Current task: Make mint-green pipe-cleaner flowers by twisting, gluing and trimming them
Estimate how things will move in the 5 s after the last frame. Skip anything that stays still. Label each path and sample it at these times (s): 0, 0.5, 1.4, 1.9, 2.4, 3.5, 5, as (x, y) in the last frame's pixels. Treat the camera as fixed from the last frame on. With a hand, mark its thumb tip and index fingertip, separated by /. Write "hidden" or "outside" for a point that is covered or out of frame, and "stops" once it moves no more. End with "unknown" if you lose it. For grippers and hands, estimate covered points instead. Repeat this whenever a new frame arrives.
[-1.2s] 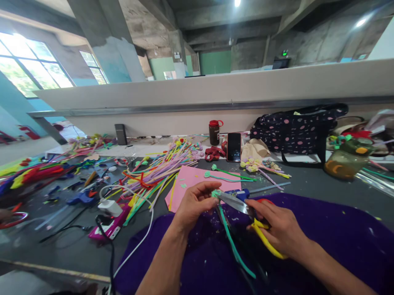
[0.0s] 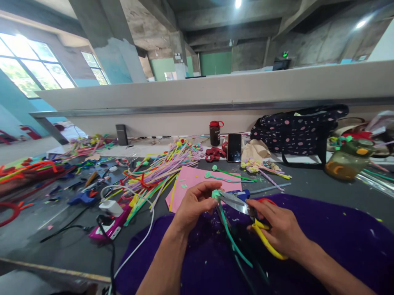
mint-green pipe-cleaner flower with stem: (216, 196) (216, 196) (216, 196) (207, 191) (191, 190) (236, 202) (226, 195)
scissors with yellow and red handles: (254, 215) (261, 214) (255, 216) (285, 202) (312, 222) (316, 225) (316, 225)
left hand: (219, 202)/(220, 185) (218, 200)/(219, 188) (215, 199)/(219, 186) (203, 195)/(208, 182) (188, 192)/(193, 180) (233, 211)/(231, 204) (225, 200)/(224, 204)
right hand: (254, 225)/(249, 203) (257, 219)/(252, 199) (257, 222)/(250, 204) (287, 207)/(286, 192) (321, 230)/(312, 214) (237, 208)/(235, 198) (237, 211)/(233, 199)

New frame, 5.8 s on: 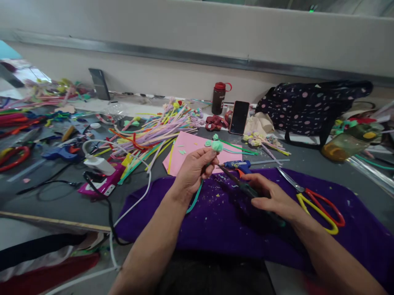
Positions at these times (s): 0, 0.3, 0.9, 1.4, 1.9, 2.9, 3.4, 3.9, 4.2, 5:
mint-green pipe-cleaner flower with stem: (217, 147) (220, 149) (212, 145) (213, 145) (212, 146) (213, 144) (213, 145) (212, 145) (206, 142) (206, 143)
green-handled needle-nose pliers: (247, 189) (248, 189) (233, 210) stops
left hand: (217, 153)/(217, 158) (219, 154)/(219, 160) (213, 150)/(213, 156) (211, 150)/(213, 157) (210, 150)/(213, 156) (213, 150)/(212, 157) (212, 151)/(211, 159) (212, 151)/(211, 156) (205, 148)/(207, 153) (205, 148)/(207, 155)
right hand: (252, 202)/(244, 181) (251, 202)/(242, 180) (240, 192)/(236, 190) (224, 178)/(226, 179) (211, 179)/(211, 178) (219, 180)/(219, 180) (256, 144)/(253, 145) (260, 146)/(256, 145) (229, 174)/(225, 176) (209, 177)/(207, 176)

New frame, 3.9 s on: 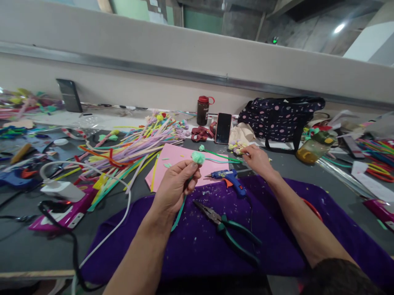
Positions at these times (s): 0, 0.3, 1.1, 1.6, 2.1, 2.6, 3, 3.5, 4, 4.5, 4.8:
mint-green pipe-cleaner flower with stem: (198, 159) (192, 156) (192, 157) (202, 161) (201, 160) (195, 156) (203, 159) (215, 166) (217, 170) (206, 164) (207, 165)
green-handled needle-nose pliers: (223, 224) (223, 224) (223, 224) (223, 224) (226, 228) (245, 183) (243, 186) (239, 195) (225, 203) (216, 200) (217, 201)
left hand: (198, 165)/(198, 170) (191, 163)/(194, 167) (192, 163)/(194, 169) (200, 167)/(201, 173) (200, 166)/(201, 171) (194, 162)/(197, 165) (201, 164)/(206, 167) (213, 170)/(218, 173) (217, 174)/(220, 178) (208, 170)/(211, 173) (208, 170)/(210, 173)
right hand: (245, 155)/(242, 154) (217, 186)/(214, 188) (198, 190)/(195, 190) (237, 191)/(234, 187) (240, 252)/(227, 223) (250, 187)/(239, 181) (236, 195)/(239, 193) (233, 201)/(239, 205) (229, 204)/(229, 199) (223, 226)/(220, 207) (223, 224)/(224, 218)

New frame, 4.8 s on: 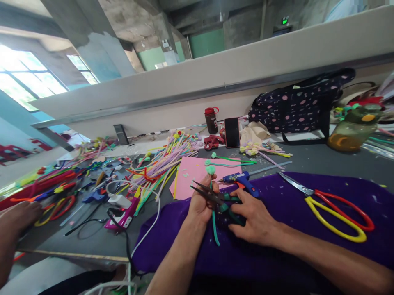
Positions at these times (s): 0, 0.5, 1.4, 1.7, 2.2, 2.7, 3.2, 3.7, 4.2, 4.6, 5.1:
mint-green pipe-cleaner flower with stem: (211, 171) (202, 168) (198, 169) (198, 169) (199, 171) (197, 170) (197, 170) (198, 171) (198, 171) (197, 171) (203, 174)
green-handled needle-nose pliers: (226, 203) (239, 184) (236, 189) (237, 190) (236, 190) (235, 193) (234, 193) (235, 194) (235, 192) (235, 194) (240, 193)
left hand: (210, 176)/(215, 178) (201, 173)/(206, 175) (197, 174)/(201, 177) (198, 175)/(200, 178) (198, 175)/(201, 179) (198, 176)/(200, 177) (195, 175)/(199, 179) (196, 174)/(200, 179) (196, 176)/(200, 178) (196, 176)/(199, 178) (202, 179)/(203, 181)
right hand: (233, 226)/(234, 220) (245, 205)/(251, 207) (243, 208)/(254, 210) (244, 208)/(251, 209) (243, 207)/(250, 208) (241, 209)/(249, 213) (241, 211)/(249, 212) (242, 210)/(249, 211) (241, 208)/(252, 211) (242, 209)/(255, 213) (249, 208)/(263, 213)

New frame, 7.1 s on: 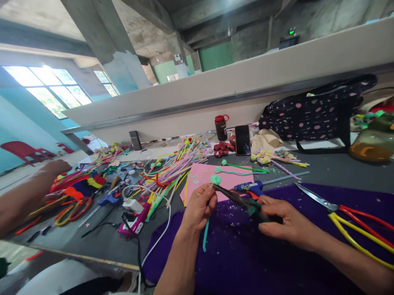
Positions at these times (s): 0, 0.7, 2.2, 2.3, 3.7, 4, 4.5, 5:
mint-green pipe-cleaner flower with stem: (215, 180) (214, 180) (205, 177) (207, 178) (211, 177) (214, 177) (206, 178) (211, 180)
green-handled needle-nose pliers: (252, 209) (254, 208) (252, 207) (253, 208) (258, 201) (260, 203) (257, 205) (255, 208)
left hand: (214, 185)/(215, 194) (215, 185)/(216, 192) (216, 186)/(214, 190) (217, 185)/(214, 190) (216, 185)/(218, 189) (214, 185)/(217, 195) (205, 186)/(210, 189) (211, 188)/(214, 186)
right hand: (261, 225)/(280, 229) (262, 226)/(279, 230) (262, 224)/(274, 227) (262, 224)/(272, 226) (266, 220)/(280, 224) (267, 219)/(283, 224) (266, 227)/(281, 228) (265, 228)/(280, 230)

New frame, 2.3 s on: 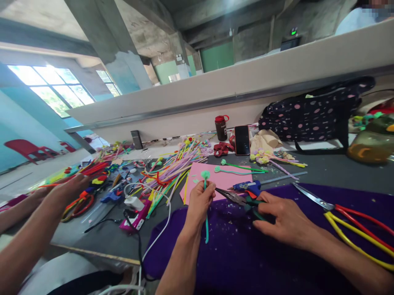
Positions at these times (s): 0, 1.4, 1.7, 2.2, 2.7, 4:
green-handled needle-nose pliers: (250, 206) (254, 200) (257, 201) (253, 203) (251, 205) (250, 207)
left hand: (215, 183)/(213, 188) (215, 184)/(216, 187) (212, 183)/(215, 193) (204, 184)/(208, 187) (209, 186)/(213, 184) (210, 187)/(212, 181)
right hand: (258, 221)/(267, 223) (262, 218)/(275, 221) (263, 216)/(278, 221) (261, 223)/(275, 225) (260, 225)/(275, 227) (259, 225)/(274, 229)

